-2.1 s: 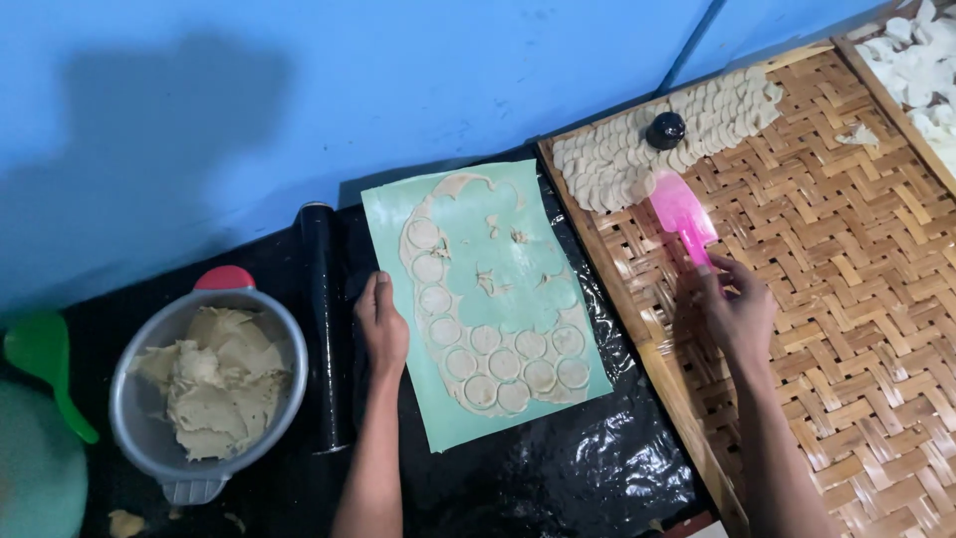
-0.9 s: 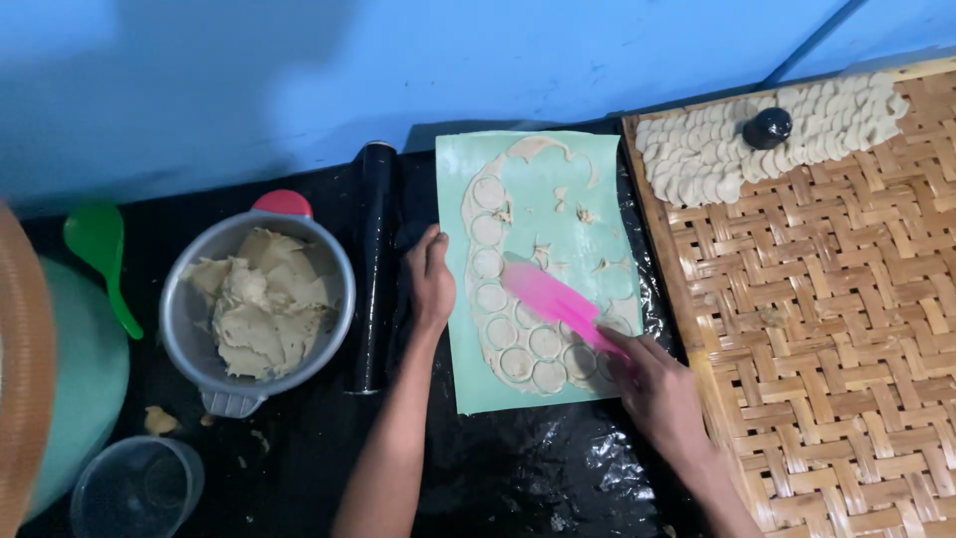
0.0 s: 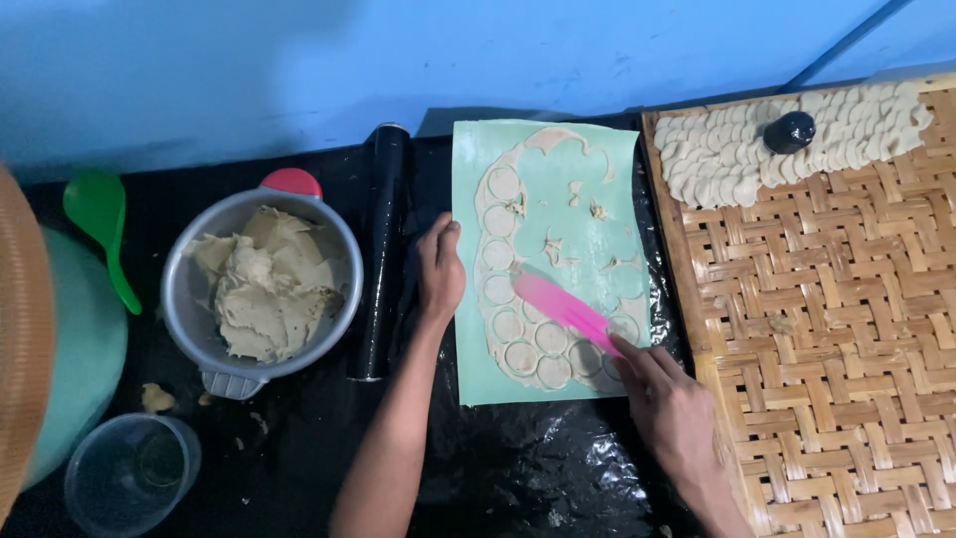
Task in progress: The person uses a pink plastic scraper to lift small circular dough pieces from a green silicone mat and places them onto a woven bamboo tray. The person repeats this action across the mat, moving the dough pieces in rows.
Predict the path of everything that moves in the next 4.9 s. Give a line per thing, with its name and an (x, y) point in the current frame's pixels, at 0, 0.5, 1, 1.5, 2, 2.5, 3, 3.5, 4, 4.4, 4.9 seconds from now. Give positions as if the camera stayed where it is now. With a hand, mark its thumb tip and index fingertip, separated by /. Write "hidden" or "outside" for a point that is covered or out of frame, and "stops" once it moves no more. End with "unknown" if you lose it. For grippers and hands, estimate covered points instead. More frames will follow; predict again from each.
pink plastic scraper: (568, 309) (585, 297) (624, 277) (565, 291) (557, 298) (659, 280) (807, 247) (817, 257) (626, 280) (559, 293) (575, 288)
green silicone mat: (550, 262) (548, 260) (551, 261) (547, 262) (554, 265) (555, 280) (551, 286) (552, 286) (555, 271) stops
round dough piece: (500, 288) (500, 288) (500, 288) (500, 288) (505, 290) (612, 244) (775, 205) (777, 207) hidden hidden hidden
right hand: (620, 365)/(615, 336) (626, 359)/(629, 334) (653, 332)/(661, 311) (617, 339)/(615, 314) (611, 341)/(609, 321) (693, 350)/(689, 332) (810, 311)/(817, 299) (821, 318)/(833, 300) (666, 347)/(672, 318) (604, 359)/(602, 327) (618, 352)/(616, 323)

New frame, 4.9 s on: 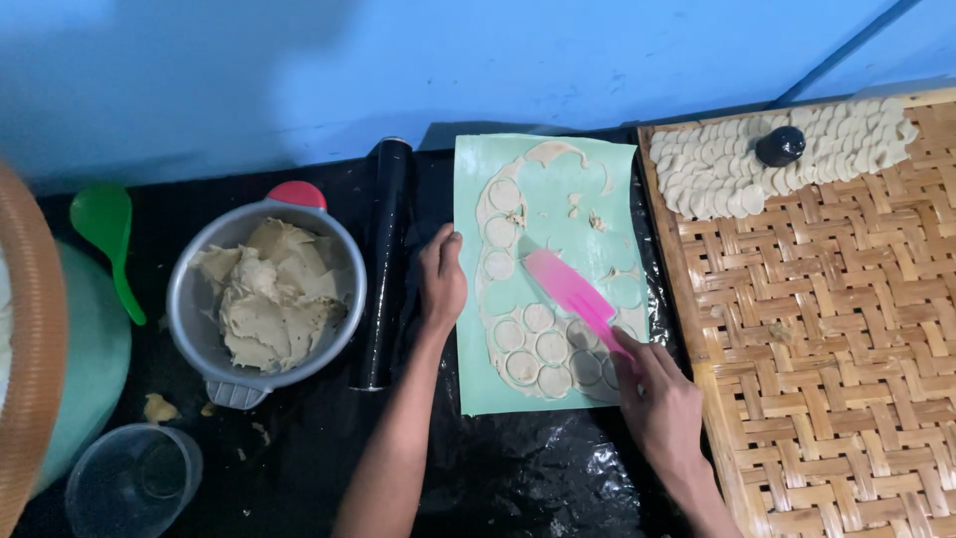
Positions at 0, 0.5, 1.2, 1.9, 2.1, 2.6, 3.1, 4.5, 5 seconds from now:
pink plastic scraper: (574, 294) (560, 276) (562, 283) (571, 287) (651, 267) (817, 258) (830, 262) (572, 274) (578, 253)
green silicone mat: (550, 273) (549, 275) (552, 276) (555, 283) (557, 288) (553, 293) (552, 295) (563, 288) (562, 290)
round dough piece: (499, 265) (499, 265) (499, 265) (526, 257) (611, 227) (799, 214) (789, 214) hidden hidden
left hand: (454, 234)/(465, 237) (455, 234)/(469, 233) (456, 234)/(467, 238) (463, 235)/(473, 236) (462, 237)/(476, 233) (463, 238)/(475, 236) (461, 239)/(472, 242) (467, 211)/(471, 230) (467, 214)/(472, 232)
right hand: (617, 358)/(615, 329) (612, 343)/(602, 307) (604, 339)/(606, 315) (616, 350)/(607, 338) (681, 341)/(674, 324) (817, 322)/(825, 312) (829, 322)/(844, 306) (620, 343)/(615, 309) (612, 329)/(615, 296)

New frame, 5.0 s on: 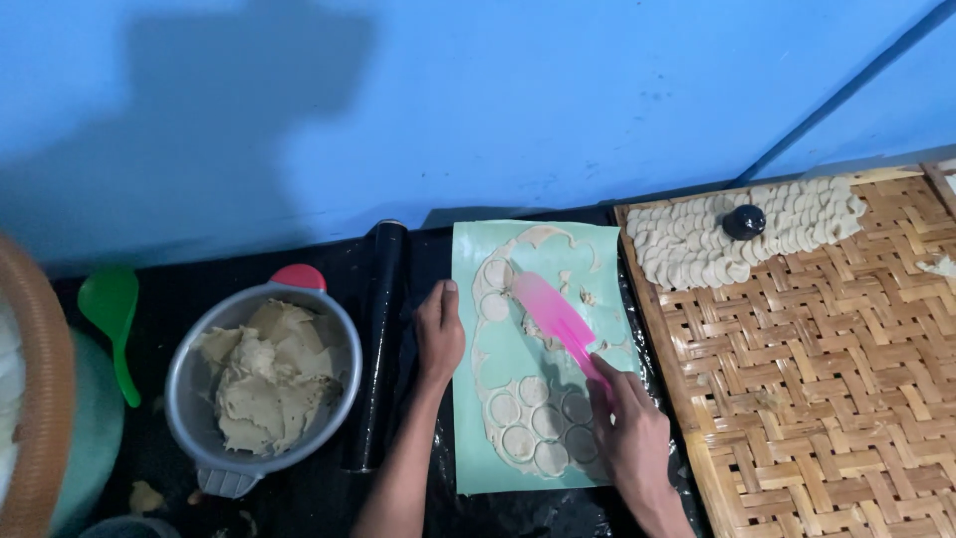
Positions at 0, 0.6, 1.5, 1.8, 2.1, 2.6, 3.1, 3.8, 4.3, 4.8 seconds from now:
pink plastic scraper: (557, 318) (570, 314) (550, 322) (542, 329) (539, 329) (566, 333) (779, 341) (798, 305) (811, 314) (696, 343)
green silicone mat: (545, 354) (543, 350) (541, 345) (543, 350) (543, 350) (543, 352) (580, 372) (604, 396) (605, 393) (610, 377)
round dough piece: (494, 306) (494, 306) (494, 306) (494, 306) (488, 306) (528, 302) (754, 291) (771, 261) (768, 265) hidden
left hand: (449, 285)/(455, 300) (451, 283)/(455, 298) (445, 282)/(448, 298) (445, 286)/(451, 301) (445, 286)/(451, 300) (444, 288)/(452, 305) (475, 295)/(493, 293) (510, 315)/(521, 329) (512, 311)/(518, 330) (521, 298)/(531, 304)
right hand: (596, 392)/(596, 360) (603, 380)/(604, 354) (588, 387)/(587, 357) (582, 387)/(582, 364) (576, 389)/(576, 366) (606, 402)/(597, 389) (794, 432)/(789, 410) (810, 365)/(814, 354) (819, 370)/(831, 353) (724, 416)/(731, 387)

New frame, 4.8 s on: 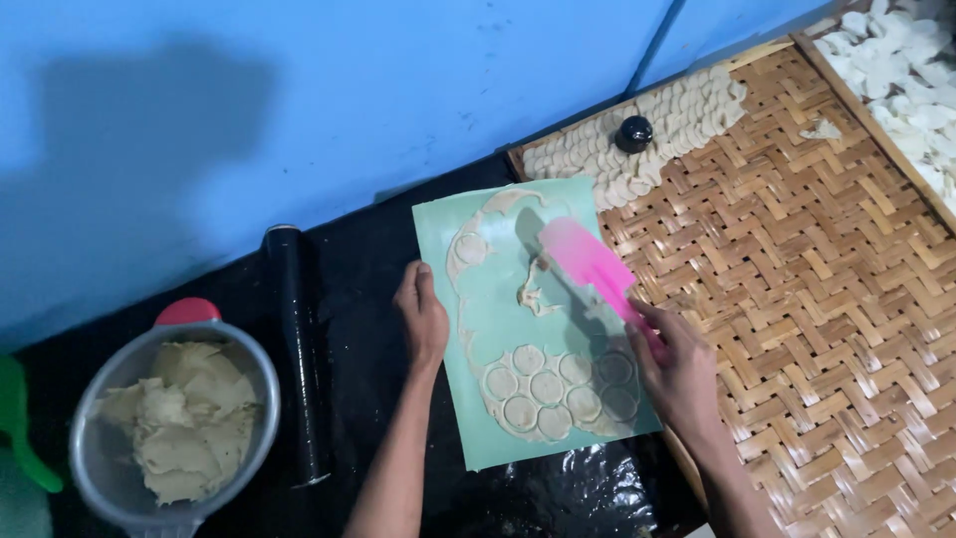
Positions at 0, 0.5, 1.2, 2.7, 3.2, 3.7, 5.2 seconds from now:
pink plastic scraper: (595, 266) (543, 274) (534, 262) (532, 286) (519, 292) (512, 293) (532, 275)
right hand: (631, 328)/(633, 300) (587, 336)/(586, 304) (582, 319)/(577, 293) (574, 345)/(575, 322) (567, 350)/(564, 326) (564, 348)/(555, 323) (577, 329)/(568, 322)

